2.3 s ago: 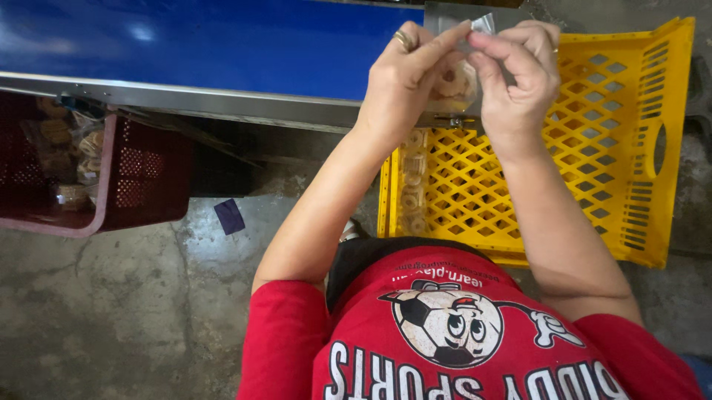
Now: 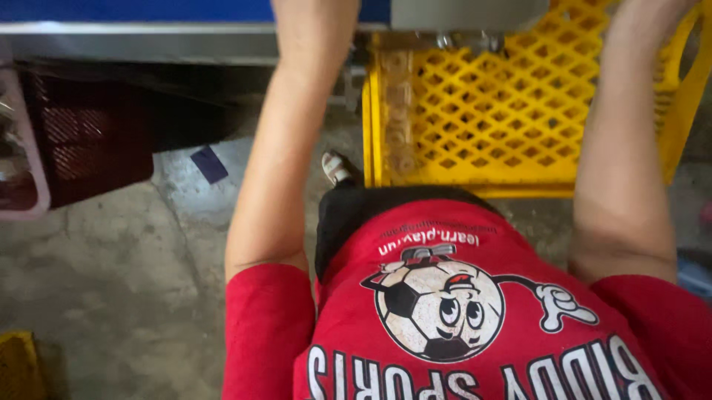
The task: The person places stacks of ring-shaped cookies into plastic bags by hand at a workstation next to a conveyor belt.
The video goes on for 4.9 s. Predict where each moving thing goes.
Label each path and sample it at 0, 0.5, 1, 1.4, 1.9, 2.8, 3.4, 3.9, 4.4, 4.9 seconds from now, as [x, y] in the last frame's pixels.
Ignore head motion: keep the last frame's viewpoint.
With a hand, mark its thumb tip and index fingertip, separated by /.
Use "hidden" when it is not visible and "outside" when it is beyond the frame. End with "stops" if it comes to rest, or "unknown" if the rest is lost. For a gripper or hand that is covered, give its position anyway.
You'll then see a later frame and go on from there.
clear bag of ring cookies: [400, 131] [395, 129] [405, 117] [406, 127] [401, 122] [394, 142] [448, 156] [516, 67] outside outside
clear bag of ring cookies: [403, 162] [403, 162] [403, 162] [403, 162] [403, 162] [392, 149] [386, 143] [395, 158] [405, 179] [405, 179]

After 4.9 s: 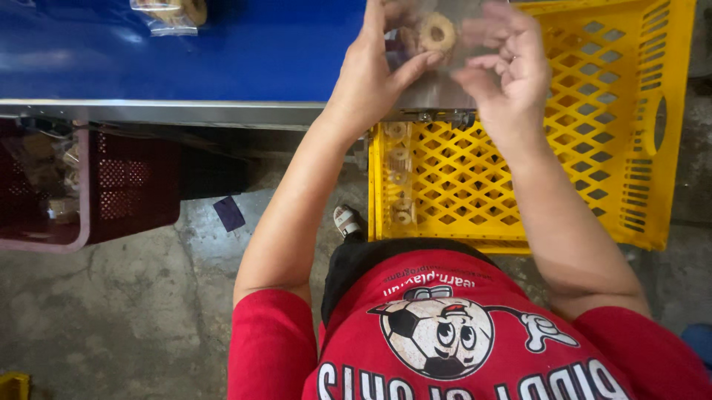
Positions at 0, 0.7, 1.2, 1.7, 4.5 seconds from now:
clear bag of ring cookies: [429, 37] [438, 54] [438, 64] [431, 67] hidden
clear bag of ring cookies: [403, 213] [403, 213] [403, 213] [403, 213] [400, 187]
left hand: [433, 57]/outside [426, 39]/[422, 26] [431, 25]/[423, 16] [437, 32]/[441, 1] unknown
right hand: [455, 68]/[490, 14] [457, 34]/[461, 34] [471, 17]/[493, 16] [449, 30]/[460, 1] [434, 205]/[406, 203]

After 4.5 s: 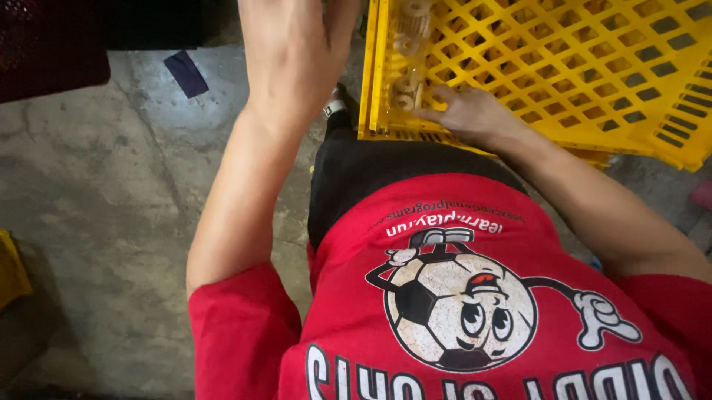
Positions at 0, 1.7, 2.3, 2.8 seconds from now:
clear bag of ring cookies: [407, 91] outside outside outside
right hand: [446, 118]/[412, 114] outside outside outside

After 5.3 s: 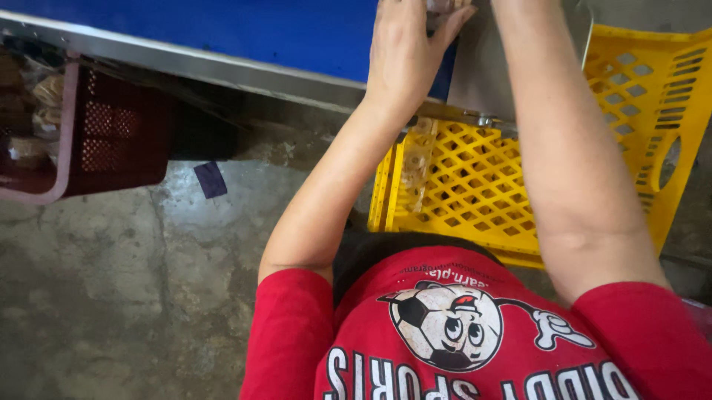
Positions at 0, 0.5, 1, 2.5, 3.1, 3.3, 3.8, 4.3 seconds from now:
clear bag of ring cookies: [443, 7] hidden hidden hidden hidden hidden hidden outside
clear bag of ring cookies: [415, 164] [415, 164] [415, 164] [431, 130] [493, 102] [534, 107] [597, 17] [615, 22]

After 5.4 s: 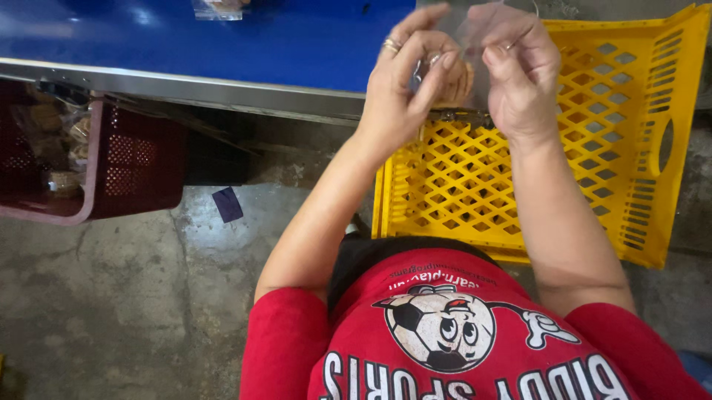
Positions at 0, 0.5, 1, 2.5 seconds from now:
clear bag of ring cookies: [451, 79] [453, 78] [455, 79] [432, 65]
left hand: [443, 60]/[441, 44] [452, 44]/[448, 31] [453, 44]/[444, 31] [432, 15]/[419, 7]
right hand: [487, 53]/[492, 44] [488, 39]/[504, 33] [475, 43]/[476, 39] [453, 25]/[479, 3]

